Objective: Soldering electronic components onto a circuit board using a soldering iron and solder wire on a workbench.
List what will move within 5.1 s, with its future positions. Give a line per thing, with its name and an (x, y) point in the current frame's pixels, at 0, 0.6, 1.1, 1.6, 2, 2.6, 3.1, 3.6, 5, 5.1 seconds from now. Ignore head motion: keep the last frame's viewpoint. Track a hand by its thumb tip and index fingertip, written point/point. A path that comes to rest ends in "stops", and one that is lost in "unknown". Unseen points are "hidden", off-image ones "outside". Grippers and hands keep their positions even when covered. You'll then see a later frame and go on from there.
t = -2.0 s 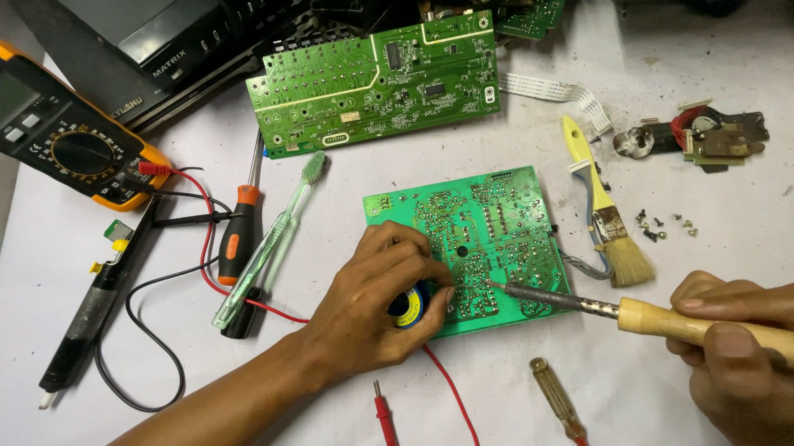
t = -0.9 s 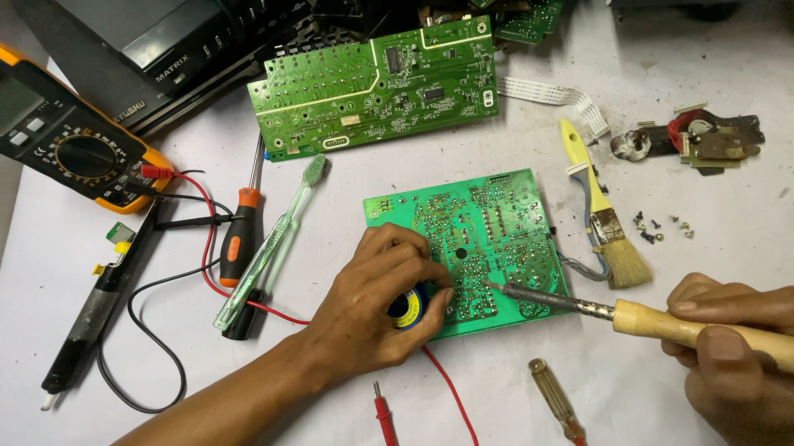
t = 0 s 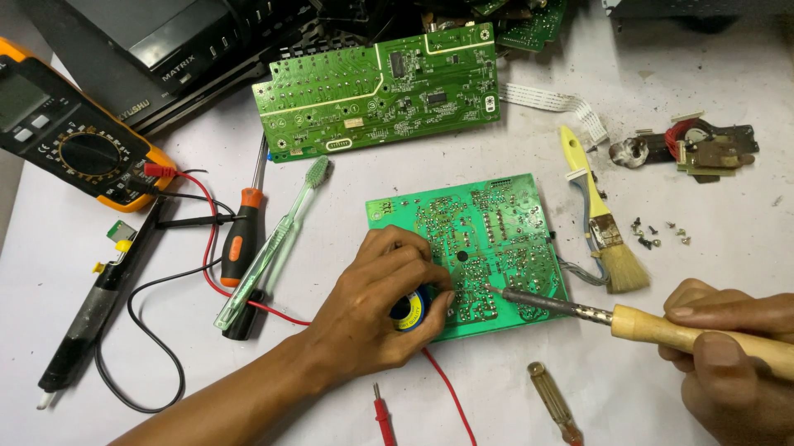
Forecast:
soldering iron with wooden handle: (623, 322) (632, 322) (627, 322) (631, 323) (631, 322) (680, 312) outside (758, 181) (655, 319) (648, 322)
right hand: (715, 327)/(689, 322) (724, 332)/(696, 326) (718, 329)/(690, 320) (728, 337)/(696, 323) (724, 335)/(693, 323) (741, 322)/(754, 319) outside outside (745, 331)/(726, 328) (745, 332)/(719, 328)

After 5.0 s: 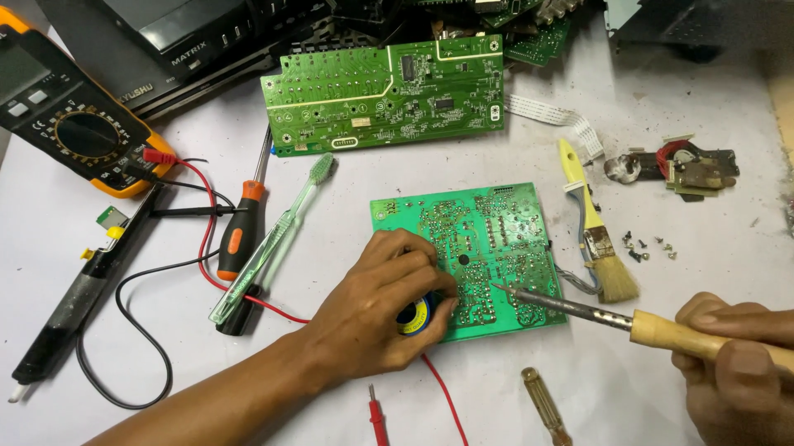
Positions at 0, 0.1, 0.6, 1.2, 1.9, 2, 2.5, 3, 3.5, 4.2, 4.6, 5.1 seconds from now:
soldering iron with wooden handle: (643, 327) (637, 330) (625, 332) (624, 333) (622, 334) (622, 335) (623, 336) (620, 343) stops
right hand: (727, 341)/(709, 337) (727, 341)/(704, 337) (719, 339)/(690, 330) (715, 338)/(691, 337) (715, 342)/(691, 337) (715, 346)/(689, 338) (713, 344)/(686, 336) (703, 365)/(682, 343) (702, 370)/(679, 345) (708, 370)/(683, 346) (705, 370)/(682, 345) (699, 369)/(677, 343)

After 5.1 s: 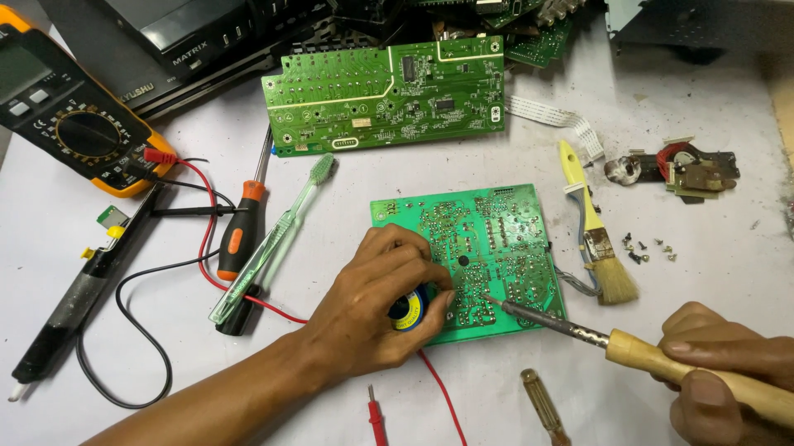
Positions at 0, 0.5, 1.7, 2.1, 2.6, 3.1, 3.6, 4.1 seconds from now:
soldering iron with wooden handle: (618, 347) (625, 344) (707, 215) (705, 215) (686, 221) (675, 227) (666, 235) (659, 243)
blue and yellow solder wire spool: (406, 308) (406, 306) (320, 231) (320, 235) (314, 241) (326, 244) (349, 251) (355, 246)
left hand: (454, 292)/(449, 286) (455, 293)/(450, 285) (360, 205)/(360, 207) (359, 207)/(359, 209) (359, 217)/(359, 216) (373, 222)/(372, 216) (403, 233)/(404, 222) (407, 229)/(402, 220)
right hand: (699, 373)/(677, 346) (707, 370)/(681, 345) (760, 236)/(747, 234) (752, 237)/(737, 239) (740, 237)/(718, 239) (752, 230)/(715, 225) (749, 237)/(704, 231) (743, 251)/(703, 241)

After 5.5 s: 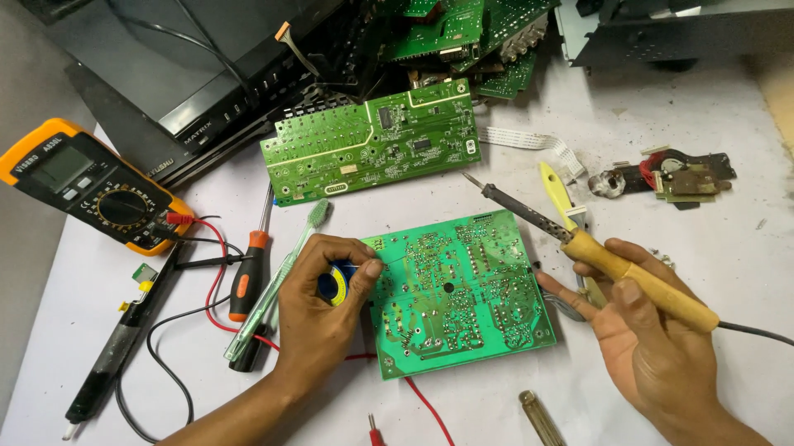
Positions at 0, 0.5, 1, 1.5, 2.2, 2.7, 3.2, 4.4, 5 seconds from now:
soldering iron with wooden handle: (581, 247) (579, 258) (630, 237) (642, 239) (655, 237) (698, 250) (744, 264) (666, 309) (655, 309)
blue and yellow solder wire spool: (335, 284) (336, 283) (349, 309) (357, 324) (361, 318) (398, 327) (435, 341) (448, 356) (449, 357)
left hand: (375, 262)/(369, 267) (375, 262)/(369, 267) (391, 290)/(381, 288) (394, 308)/(379, 309) (391, 305)/(390, 299) (444, 336)/(444, 323) (471, 321)/(468, 314) (481, 340)/(481, 330) (481, 340)/(481, 332)
right hand: (627, 287)/(607, 249) (629, 298)/(610, 261) (695, 279)/(673, 242) (715, 266)/(684, 239) (745, 261)/(706, 234) unknown

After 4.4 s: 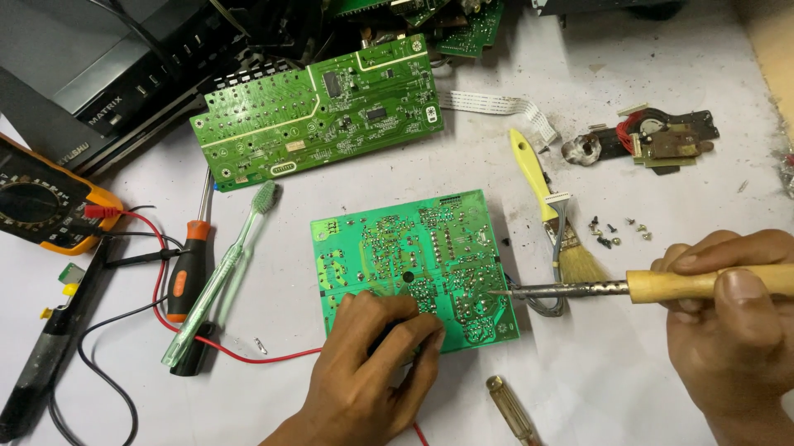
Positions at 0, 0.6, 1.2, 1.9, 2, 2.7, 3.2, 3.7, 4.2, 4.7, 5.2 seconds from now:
right hand: (723, 283)/(697, 285) (712, 273)/(684, 277) (709, 274)/(681, 279) (707, 270)/(680, 276) (707, 270)/(680, 276) (711, 273)/(684, 278) (706, 270)/(679, 274) (705, 272)/(678, 275) (716, 272)/(684, 276) (712, 271)/(682, 276) (709, 270)/(681, 276)

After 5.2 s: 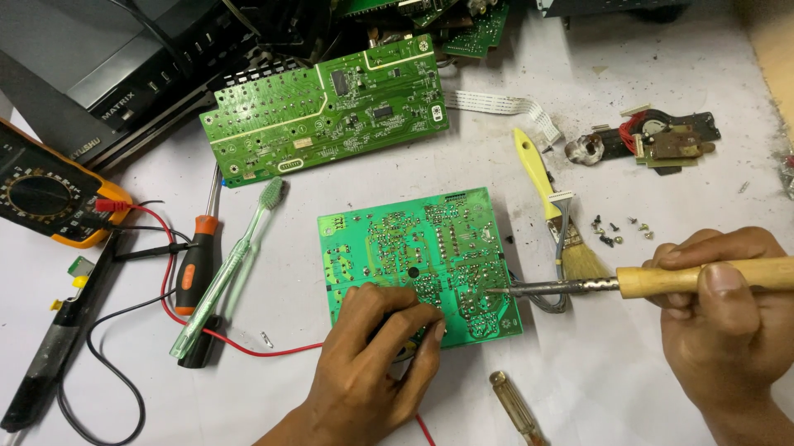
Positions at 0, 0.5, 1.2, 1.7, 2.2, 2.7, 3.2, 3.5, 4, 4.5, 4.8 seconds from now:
soldering iron with wooden handle: (628, 282) (640, 282) (638, 279) (645, 276) (634, 278) (632, 285) (653, 263) (647, 272) (653, 267) (671, 265) (680, 254)
blue and yellow solder wire spool: (401, 346) (401, 347) (398, 349) (329, 323) (300, 277) (307, 283) (318, 291) (327, 295) (336, 295) hidden hidden
left hand: (439, 328)/(434, 315) (439, 329)/(434, 316) (436, 327)/(433, 318) (366, 290)/(363, 281) (327, 242)/(328, 242) (339, 248)/(340, 249) (350, 259)/(351, 257) (358, 264)/(358, 260) (367, 263)/(367, 259) (427, 367)/(422, 354) (459, 398)/(456, 391)
right hand: (710, 269)/(683, 275) (721, 271)/(692, 278) (722, 272)/(693, 276) (729, 267)/(698, 272) (717, 265)/(689, 271) (714, 270)/(687, 275) (743, 245)/(704, 256) (734, 253)/(697, 264) (740, 246)/(702, 258) (760, 242)/(721, 253) (768, 229)/(727, 245)

